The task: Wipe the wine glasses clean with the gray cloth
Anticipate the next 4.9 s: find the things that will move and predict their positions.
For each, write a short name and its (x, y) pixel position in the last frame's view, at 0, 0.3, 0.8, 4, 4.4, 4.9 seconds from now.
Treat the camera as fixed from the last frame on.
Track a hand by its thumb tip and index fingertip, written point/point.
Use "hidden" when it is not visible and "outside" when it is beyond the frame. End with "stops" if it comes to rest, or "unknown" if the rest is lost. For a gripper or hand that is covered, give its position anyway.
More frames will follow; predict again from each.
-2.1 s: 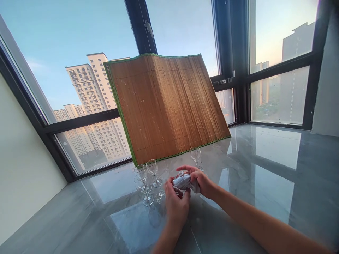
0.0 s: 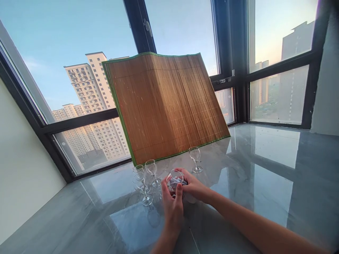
gray cloth: (179, 184) (186, 192) (186, 195) (186, 185) (186, 180) (183, 193)
small clear wine glass: (175, 183) (177, 185) (174, 185) (179, 169) (182, 165) (183, 164)
left hand: (178, 183)/(172, 176) (176, 184)/(178, 179) (167, 181)/(176, 179) (175, 186)/(173, 180) (183, 191)/(182, 182) (163, 184)/(159, 177)
right hand: (176, 188)/(173, 172) (179, 195)/(171, 181) (186, 196)/(172, 185) (186, 182)/(182, 167) (188, 180)/(185, 165) (184, 190)/(182, 174)

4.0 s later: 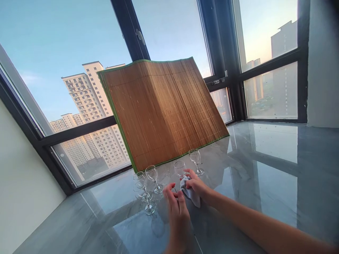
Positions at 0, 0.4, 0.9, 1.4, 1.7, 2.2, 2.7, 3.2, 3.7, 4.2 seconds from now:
gray cloth: (189, 190) (188, 185) (186, 198) (183, 192) (182, 189) (183, 186) (184, 185) (182, 183) (182, 183) (184, 175)
small clear wine glass: (181, 174) (183, 169) (184, 168) (185, 169) (184, 167) (186, 164) stops
small clear wine glass: (144, 198) (144, 198) (144, 198) (144, 198) (146, 193) (150, 185) (163, 186) (166, 186) (165, 187) (170, 187)
left hand: (177, 192)/(175, 185) (186, 197)/(184, 187) (165, 191)/(160, 184) (146, 197)/(133, 199) (148, 195)/(140, 196) (159, 191)/(153, 187) (166, 190)/(162, 187) (165, 194)/(161, 183) (166, 196)/(165, 183) (168, 196)/(168, 183)
right hand: (189, 187)/(183, 171) (190, 185)/(186, 169) (187, 195)/(184, 178) (187, 191)/(181, 185) (187, 188)/(183, 186) (187, 186)/(184, 185) (188, 185)/(184, 182) (185, 188)/(177, 170) (185, 188)/(181, 169) (189, 179)/(184, 165)

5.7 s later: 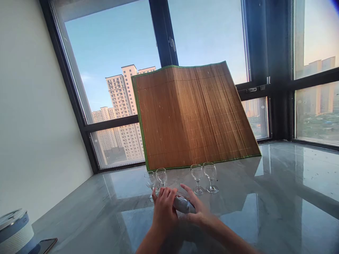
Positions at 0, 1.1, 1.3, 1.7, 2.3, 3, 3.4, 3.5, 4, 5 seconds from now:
gray cloth: (184, 205) (184, 201) (185, 201) (184, 202) (184, 205) (185, 200) (184, 197) (184, 198) (184, 202) (189, 195)
small clear wine glass: (173, 200) (174, 199) (175, 198) (173, 197) (174, 201) (169, 194) (153, 189) (152, 188) (161, 187) (171, 191)
left hand: (170, 205)/(178, 192) (173, 207)/(177, 192) (171, 200)/(175, 192) (169, 198)/(172, 190) (172, 197)/(175, 196) (166, 193)/(166, 191) (163, 186)/(159, 184) (164, 186)/(162, 184) (167, 188)/(170, 184) (181, 199)/(177, 193)
right hand: (188, 218)/(179, 184) (192, 211)/(181, 185) (191, 209)/(182, 184) (190, 214)/(181, 188) (190, 215)/(178, 193) (192, 210)/(181, 191) (188, 205)/(182, 187) (187, 205)/(182, 187) (183, 204)/(183, 188) (188, 191)/(189, 183)

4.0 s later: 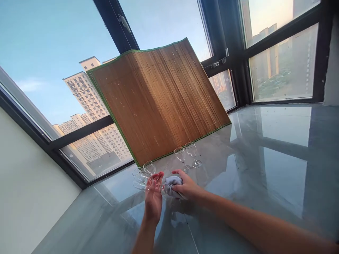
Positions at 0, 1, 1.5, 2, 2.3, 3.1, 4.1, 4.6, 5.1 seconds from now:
gray cloth: (174, 186) (176, 179) (176, 187) (175, 190) (175, 190) (194, 167) (196, 168) (183, 173) (170, 190)
small clear wine glass: (147, 183) (159, 182) (163, 179) (165, 178) (164, 178) (198, 158) (200, 159) (198, 163) (198, 163)
small clear wine glass: (139, 178) (139, 178) (139, 178) (139, 178) (139, 178) (139, 178) (137, 185) (137, 185) (154, 191)
left hand: (154, 180)/(157, 176) (169, 185)/(166, 181) (169, 192)/(168, 175) (164, 181)/(171, 176) (163, 182)/(167, 179) (139, 185)/(130, 188) (147, 184)/(143, 182) (152, 182)/(147, 180) (167, 185)/(170, 182)
right hand: (173, 189)/(171, 174) (174, 176)/(175, 168) (174, 188)/(170, 176) (174, 195)/(167, 180) (171, 195)/(167, 179) (195, 170)/(198, 159) (196, 169)/(202, 157) (185, 174)/(188, 160) (176, 193)/(162, 180)

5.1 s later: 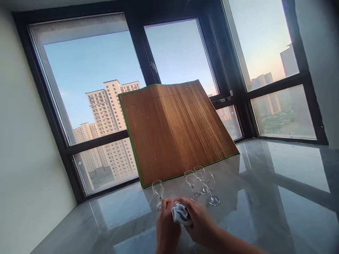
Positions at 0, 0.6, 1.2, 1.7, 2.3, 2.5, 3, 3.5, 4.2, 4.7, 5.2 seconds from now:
gray cloth: (181, 214) (188, 197) (188, 201) (187, 201) (178, 211) (180, 213) (180, 213) (183, 213) stops
small clear wine glass: (169, 208) (172, 202) (174, 202) (173, 201) (168, 204) (170, 206) (172, 208) (175, 211) stops
left hand: (176, 209)/(179, 206) (170, 209)/(170, 198) (172, 211)/(172, 198) (171, 209)/(171, 197) (166, 211)/(166, 199) (171, 213)/(172, 201) (173, 215)/(173, 200) (179, 222)/(180, 202) (173, 213)/(176, 206) (177, 213)/(175, 212) (177, 212)/(176, 211)
right hand: (187, 220)/(174, 200) (192, 201)/(188, 184) (191, 198)/(186, 187) (189, 200)/(188, 187) (186, 227)/(177, 187) (184, 230)/(177, 187) (185, 234)/(175, 192) (183, 229)/(175, 192) (183, 220)/(176, 198) (184, 215)/(178, 196) (184, 214)/(179, 197)

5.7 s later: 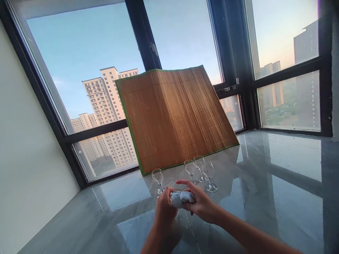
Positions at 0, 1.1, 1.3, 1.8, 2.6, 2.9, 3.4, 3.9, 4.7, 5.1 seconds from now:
gray cloth: (182, 199) (191, 189) (187, 194) (184, 214) (183, 211) (185, 204) (191, 192) (192, 192) (189, 193) (189, 200)
small clear wine glass: (173, 198) (152, 188) (154, 188) (172, 193) (176, 193) (182, 190) (193, 178) stops
left hand: (177, 198)/(175, 197) (164, 186)/(158, 188) (163, 186)/(160, 186) (179, 200)/(180, 185) (183, 198)/(180, 188) (184, 202)/(181, 191) (158, 190)/(155, 188) (158, 189)/(155, 181) (161, 189)/(158, 182) (162, 190)/(160, 184)
right hand: (184, 207)/(177, 184) (193, 194)/(185, 176) (187, 199)/(181, 179) (191, 218)/(176, 188) (188, 214)/(178, 195) (188, 209)/(182, 193) (193, 195)/(194, 178) (193, 195)/(198, 176) (192, 201)/(189, 178) (197, 206)/(186, 188)

